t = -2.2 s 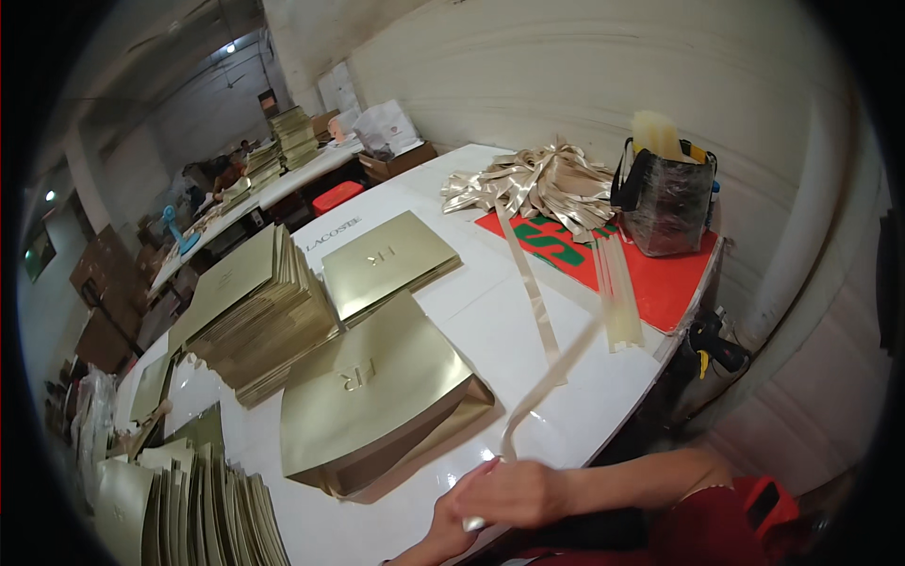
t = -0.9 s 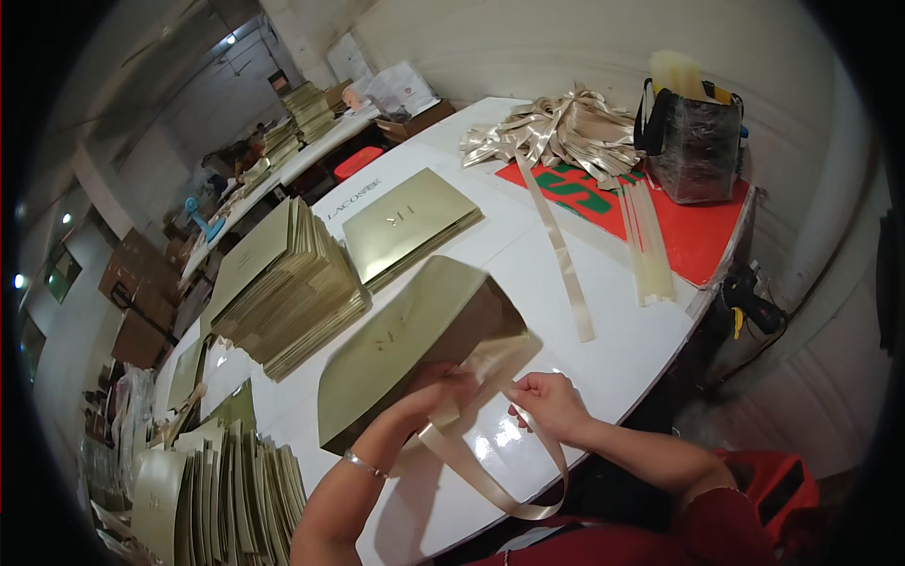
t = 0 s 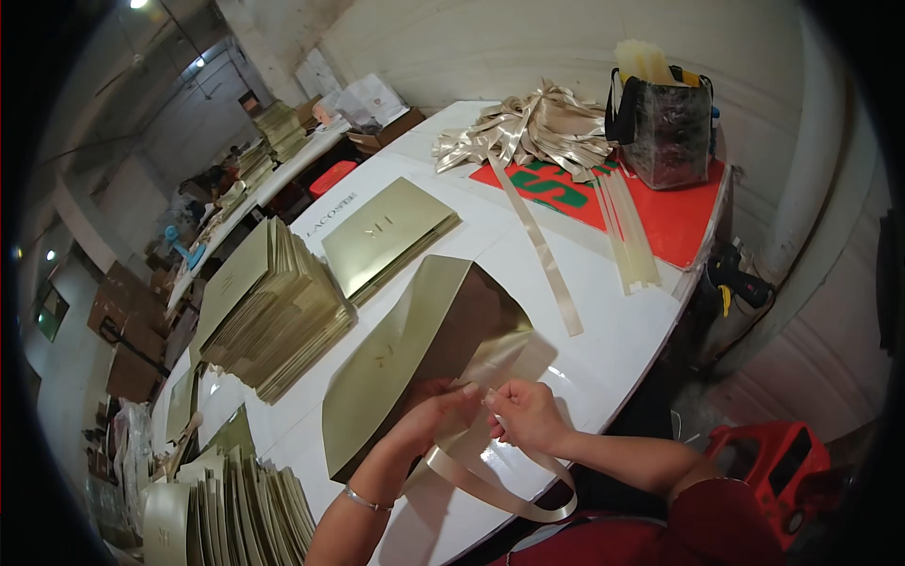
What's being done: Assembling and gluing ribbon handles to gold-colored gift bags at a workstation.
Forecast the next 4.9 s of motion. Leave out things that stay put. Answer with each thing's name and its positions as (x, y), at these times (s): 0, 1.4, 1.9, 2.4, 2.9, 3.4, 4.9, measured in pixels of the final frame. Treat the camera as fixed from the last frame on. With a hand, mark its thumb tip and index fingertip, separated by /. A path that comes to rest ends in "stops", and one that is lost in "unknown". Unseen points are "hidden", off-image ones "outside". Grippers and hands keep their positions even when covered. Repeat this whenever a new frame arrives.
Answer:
open gold gift bag: (413, 361) (386, 375) (386, 375) (386, 375) (396, 367) (384, 372) (407, 371)
champagne satin ribbon: (530, 512) (533, 389) (512, 412) (509, 504) (531, 522) (519, 522) (545, 508)
left hand: (475, 385)/(476, 391) (518, 479)/(472, 405) (494, 517)/(432, 452) (422, 488)/(430, 496) (385, 453)/(393, 454) (405, 452)/(419, 455) (410, 467)/(398, 464)
right hand: (486, 394)/(491, 409) (471, 438)/(461, 443) (444, 497)/(448, 505) (410, 463)/(412, 452) (391, 422)/(395, 417) (393, 420)/(398, 408) (455, 442)/(449, 438)

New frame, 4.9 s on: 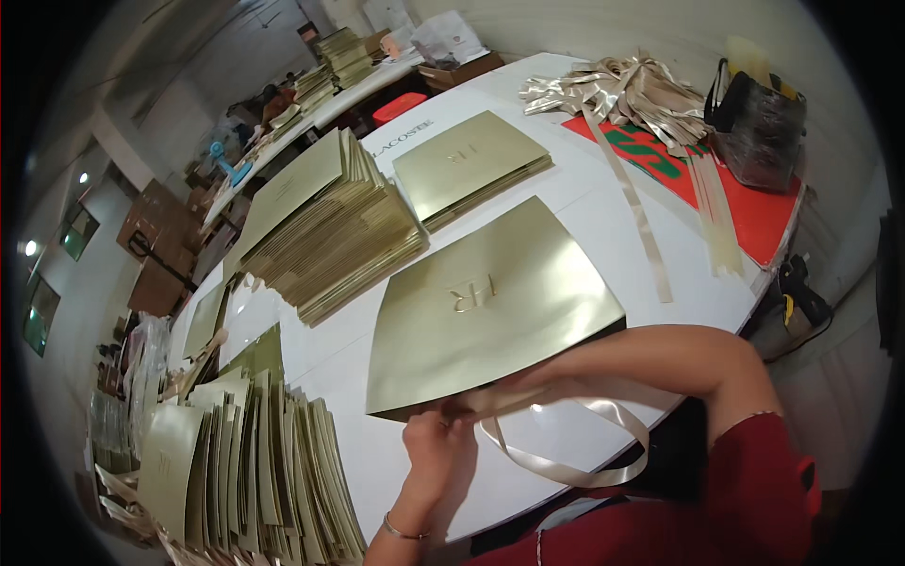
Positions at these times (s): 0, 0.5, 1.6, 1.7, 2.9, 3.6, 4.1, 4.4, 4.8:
open gold gift bag: (488, 308) (501, 276) (512, 276) (507, 274) (501, 272) stops
champagne satin ribbon: (608, 480) (641, 457) (641, 457) (641, 457) (641, 457) (636, 463) (627, 477) (636, 473) (636, 473)
left hand: (465, 415)/(454, 410) (491, 395)/(490, 386) (487, 389)/(484, 380) (486, 388)/(483, 379) (506, 398)/(512, 381) (490, 393)/(496, 375) (500, 396)/(503, 381) stops
right hand: (519, 394)/(511, 390) (599, 325)/(583, 313) (810, 288)/(817, 286) (811, 295)/(809, 309) (723, 312)/(723, 288) (563, 416)/(560, 412) (558, 420)/(549, 413) (587, 313)/(578, 302) (566, 315)/(568, 305)

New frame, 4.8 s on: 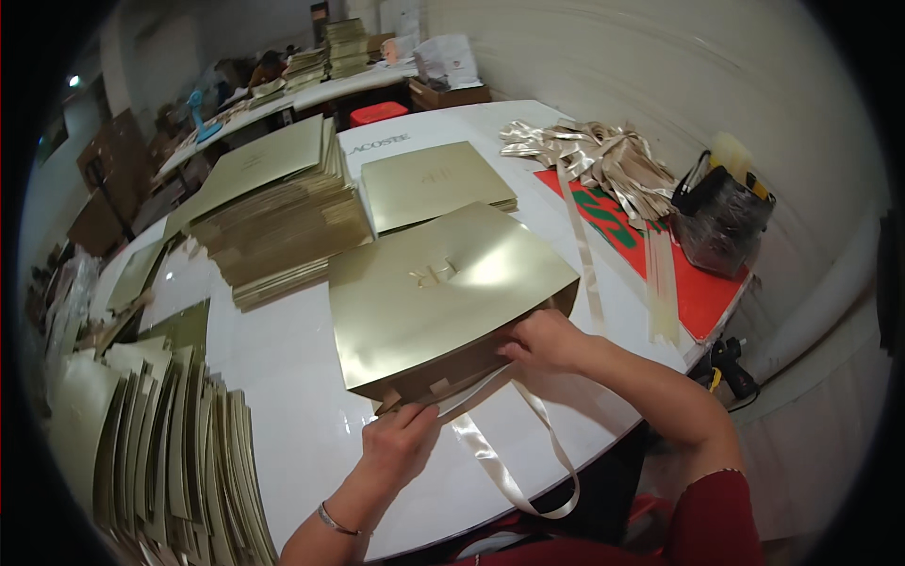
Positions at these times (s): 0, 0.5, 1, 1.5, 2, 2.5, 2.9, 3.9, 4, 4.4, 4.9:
black and yellow glue gun: (731, 368) (731, 368) (721, 384) (617, 407) (600, 393) (543, 417) (548, 409) (529, 393) (505, 397) (575, 367) (670, 364)
left hand: (432, 423)/(436, 412) (496, 426)/(498, 393) (499, 377)/(488, 368) (507, 365)/(505, 366) (518, 390)/(509, 383) (441, 441)/(445, 436) (442, 443)/(443, 440) (443, 444)/(443, 443) (445, 443)/(446, 442) (443, 445)/(443, 444) (429, 438)/(428, 439)
right hand: (506, 354)/(508, 346) (583, 374)/(579, 355) (708, 393)/(703, 389) (595, 464)/(588, 430) (586, 447)/(578, 419) (549, 476)/(536, 450) (557, 471)/(545, 447) (537, 455)/(515, 423) (514, 451)/(496, 426) (570, 419)/(566, 401) (681, 421)/(645, 393)

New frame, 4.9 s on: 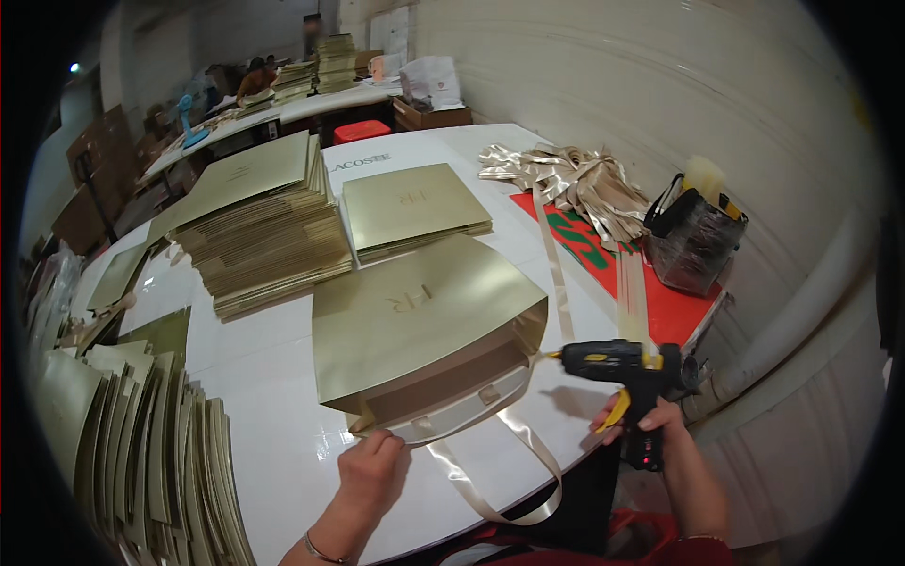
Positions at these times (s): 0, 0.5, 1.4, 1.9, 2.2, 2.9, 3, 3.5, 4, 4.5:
open gold gift bag: (427, 330) (421, 336) (409, 328) (413, 328) (438, 326) (411, 425) (416, 425) (384, 340) (417, 357) (418, 361)
champagne satin ribbon: (554, 269) (554, 269) (554, 269) (554, 269) (554, 269) (554, 269) (554, 269) (554, 269) (554, 276) (555, 487)
black and yellow glue gun: (633, 375) (698, 381) (705, 377) stops
left hand: (402, 450)/(401, 450) (392, 446)/(386, 449) (428, 434)/(413, 426) (402, 439)/(383, 395) (442, 448)/(411, 418) (354, 525)/(343, 473) (342, 532)/(327, 477) (323, 480)/(325, 479) (387, 417)/(386, 377) (510, 483)/(507, 455)
right hand: (648, 428)/(611, 404) (686, 390)/(684, 393) (468, 409)/(472, 396) (490, 395)/(494, 392) (375, 356)/(373, 354) (533, 464)/(532, 451) (531, 467)/(524, 445) (507, 428)/(511, 431) (558, 330)/(551, 316) (546, 413)/(540, 404)

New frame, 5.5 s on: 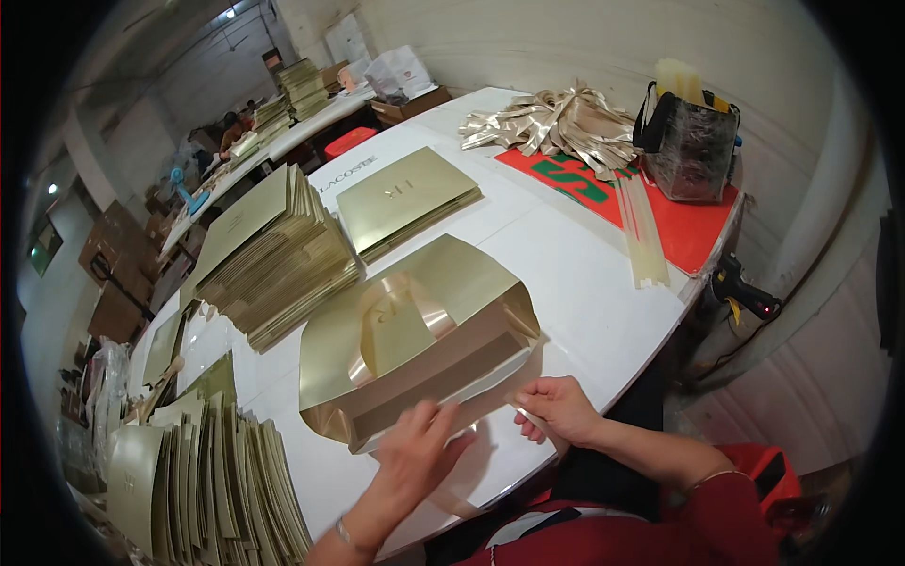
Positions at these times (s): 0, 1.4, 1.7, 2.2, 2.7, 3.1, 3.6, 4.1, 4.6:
open gold gift bag: (417, 340) (431, 330) (416, 337) (413, 344) (403, 333) (404, 338) (396, 341) (424, 342) (420, 312)
champagne satin ribbon: (495, 512) (511, 498) (522, 495) (499, 518) (505, 511) (503, 512) (499, 509) (509, 503) (509, 503)
left hand: (458, 433)/(453, 412) (484, 375)/(479, 378) (494, 395)/(475, 361) (449, 467)/(448, 461) (406, 428)/(415, 430) (407, 413)/(421, 423) (411, 428)/(424, 436) (412, 465)/(414, 454) (412, 414)/(411, 404)
right hand: (517, 393)/(514, 403) (492, 398)/(496, 408) (502, 392)/(500, 393) (456, 450)/(452, 442) (403, 392)/(411, 384) (404, 386)/(409, 383) (414, 428)/(409, 422) (475, 423)/(448, 393) (503, 390)/(498, 383)

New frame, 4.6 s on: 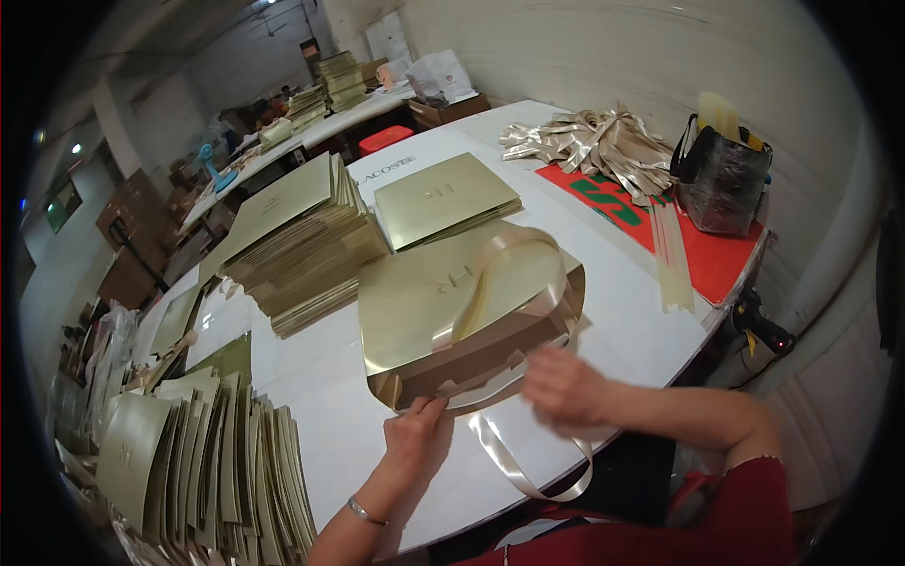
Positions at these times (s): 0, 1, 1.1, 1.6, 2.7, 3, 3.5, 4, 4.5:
champagne satin ribbon: (568, 495) (544, 506) (549, 504) stops
black and yellow glue gun: (758, 324) (758, 324) (758, 324) (750, 345) (614, 395) (614, 390) (557, 407) (558, 396) (548, 373)
left hand: (444, 411)/(446, 402) (507, 393)/(510, 386) (513, 387)/(514, 386) (528, 374)/(528, 371) (528, 363)/(527, 351) (492, 377)/(494, 369) (458, 424)/(458, 425) (461, 426)/(459, 429) (473, 430)/(471, 430)
right hand: (538, 396)/(535, 388) (543, 440)/(550, 425) (545, 443)/(552, 426) (745, 361)/(748, 364) (599, 448)/(600, 430) (602, 439)/(602, 421) (556, 460)/(552, 445) (564, 451)/(552, 434) (549, 420)/(545, 412)

